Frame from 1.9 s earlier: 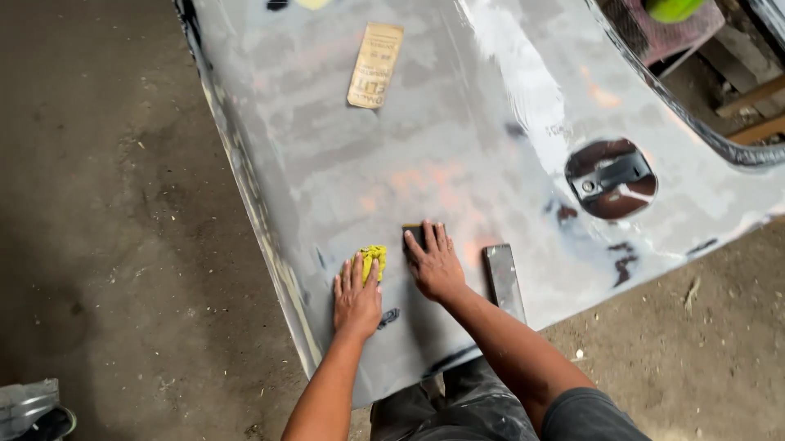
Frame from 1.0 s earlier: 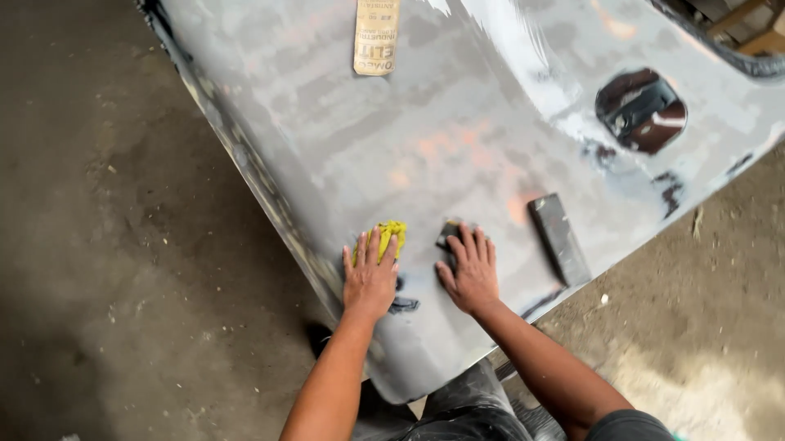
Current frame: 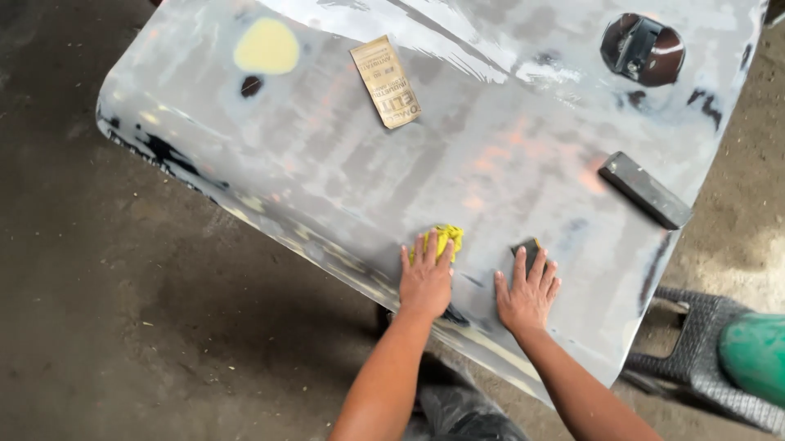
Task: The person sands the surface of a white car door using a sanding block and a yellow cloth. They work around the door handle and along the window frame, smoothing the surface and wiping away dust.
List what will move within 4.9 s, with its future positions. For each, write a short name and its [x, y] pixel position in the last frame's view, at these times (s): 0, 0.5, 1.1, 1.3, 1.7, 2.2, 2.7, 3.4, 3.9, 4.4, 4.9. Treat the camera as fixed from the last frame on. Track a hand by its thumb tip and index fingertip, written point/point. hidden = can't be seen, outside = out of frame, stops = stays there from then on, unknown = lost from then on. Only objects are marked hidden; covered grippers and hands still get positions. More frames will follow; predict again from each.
yellow cloth: [442, 245] [328, 166] [272, 87] [259, 65] [256, 15] outside [412, 14] outside outside outside outside
small black and yellow sanding block: [526, 254] [375, 174] [317, 117] [304, 97] [314, 28] [403, 42] [410, 50] [398, 58] outside outside [422, 12]
left hand: [451, 272]/[449, 240] [336, 189]/[334, 160] [269, 110]/[278, 85] [257, 88]/[265, 64] [256, 36]/[260, 12] outside [402, 29]/[422, 19] outside outside outside outside
right hand: [498, 272]/[524, 247] [356, 204]/[374, 173] [290, 134]/[318, 115] [278, 117]/[304, 96] [287, 48]/[311, 29] [373, 49]/[405, 42] [379, 57]/[411, 52] [388, 57]/[414, 60] outside outside [394, 15]/[419, 11]

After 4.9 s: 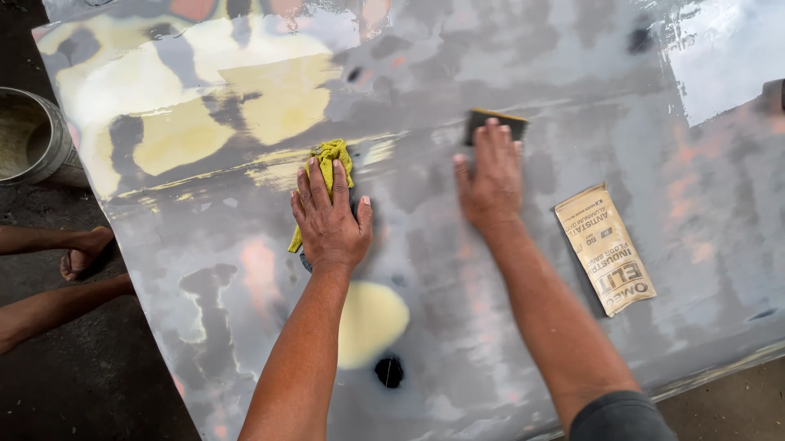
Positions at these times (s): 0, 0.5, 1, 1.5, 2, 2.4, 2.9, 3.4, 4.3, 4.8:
small black and yellow sanding block: [495, 129] [500, 129] [493, 130] [507, 125] [499, 131] [489, 128] [526, 123] [550, 117] [409, 141] [423, 138]
right hand: [459, 158]/[484, 127] [460, 158]/[488, 127] [460, 159]/[478, 128] [472, 155]/[493, 123] [459, 161]/[477, 127] [460, 165]/[466, 134] [501, 156]/[512, 130] [520, 149]/[531, 126] [380, 190]/[389, 149] [386, 179]/[400, 140]

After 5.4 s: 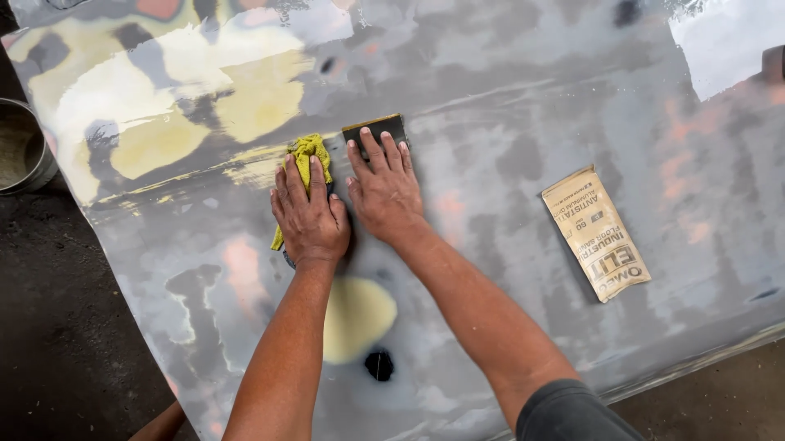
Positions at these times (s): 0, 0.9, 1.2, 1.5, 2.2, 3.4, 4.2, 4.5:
small black and yellow sanding block: [374, 135] [481, 117] [400, 141] [465, 120] [362, 137] [359, 146] [534, 110] [443, 122]
right hand: [358, 177]/[361, 137] [448, 153]/[458, 115] [387, 182]/[384, 144] [428, 154]/[441, 116] [350, 183]/[351, 142] [349, 188]/[348, 149] [489, 140]/[506, 105] [411, 161]/[423, 123]

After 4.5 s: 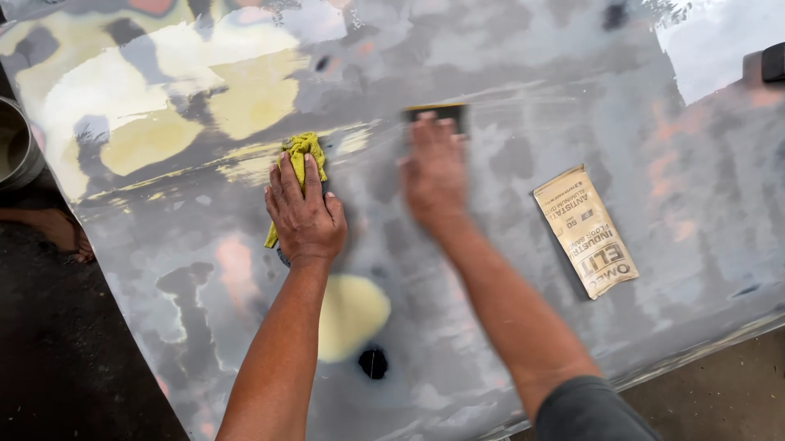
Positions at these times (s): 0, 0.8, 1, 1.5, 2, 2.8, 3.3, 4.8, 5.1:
small black and yellow sanding block: [437, 121] [382, 134] [459, 116] [473, 123] [478, 117] [362, 149] [366, 136] [461, 126] [359, 145]
right hand: [405, 160]/[417, 122] [371, 174]/[370, 138] [431, 149]/[441, 117] [446, 154]/[458, 120] [435, 153]/[446, 118] [346, 194]/[346, 158] [355, 176]/[358, 137] [426, 157]/[442, 117] [346, 192]/[348, 150]

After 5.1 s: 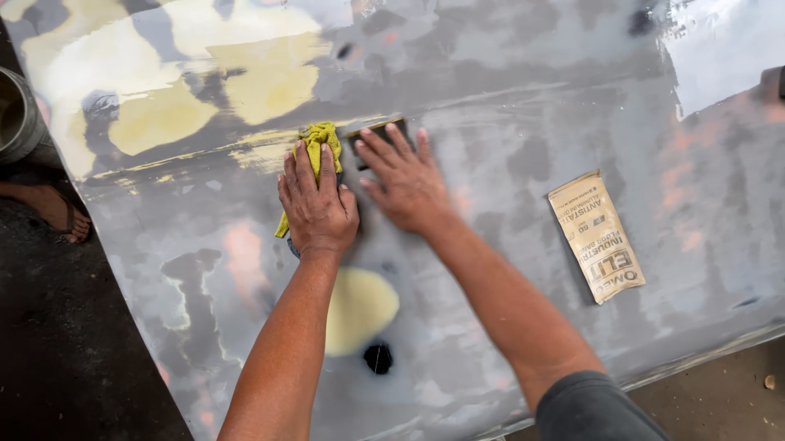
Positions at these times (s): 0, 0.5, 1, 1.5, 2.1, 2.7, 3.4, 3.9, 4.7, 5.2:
yellow cloth: [318, 149] [318, 150] [319, 151] [372, 128] [582, 115] [277, 162] [247, 178] [255, 175] [304, 149] [304, 147]
small black and yellow sanding block: [378, 138] [380, 136] [406, 129] [559, 147] [614, 156] [605, 155] [501, 133] [482, 123] [394, 137] [397, 134]
tan printed sandpaper sheet: [595, 236] [595, 236] [595, 236] [595, 236] [616, 249] stops
left hand: [342, 188]/[323, 146] [343, 188]/[323, 146] [344, 189]/[324, 146] [410, 165]/[377, 123] [588, 145]/[598, 110] [311, 184]/[285, 154] [295, 197]/[256, 170] [300, 193]/[255, 165] [347, 181]/[308, 147] [347, 179]/[309, 145]
right hand: [362, 185]/[367, 143] [355, 176]/[360, 136] [378, 168]/[386, 130] [519, 167]/[547, 137] [576, 169]/[598, 140] [571, 169]/[593, 145] [468, 162]/[485, 126] [438, 150]/[457, 111] [378, 177]/[384, 137] [382, 175]/[387, 136]

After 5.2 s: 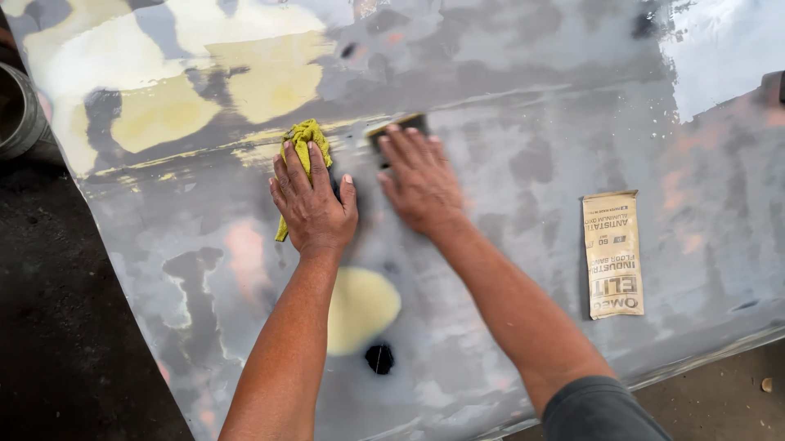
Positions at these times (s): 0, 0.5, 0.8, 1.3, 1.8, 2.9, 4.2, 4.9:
yellow cloth: [305, 147] [305, 147] [304, 149] [306, 147] [308, 149] [307, 148] [346, 125] [282, 147]
small black and yellow sanding block: [399, 135] [386, 133] [472, 124] [498, 126] [510, 121] [542, 105] [589, 116] [557, 107]
left hand: [348, 179]/[310, 144] [344, 180]/[308, 146] [345, 178]/[308, 144] [346, 181]/[311, 146] [346, 180]/[309, 145] [346, 179]/[309, 144] [371, 162]/[350, 122] [323, 171]/[284, 142]
right hand: [383, 175]/[388, 137] [366, 175]/[375, 133] [435, 150]/[457, 114] [464, 150]/[481, 118] [473, 148]/[490, 115] [509, 128]/[523, 100] [554, 131]/[575, 106] [510, 127]/[524, 96]

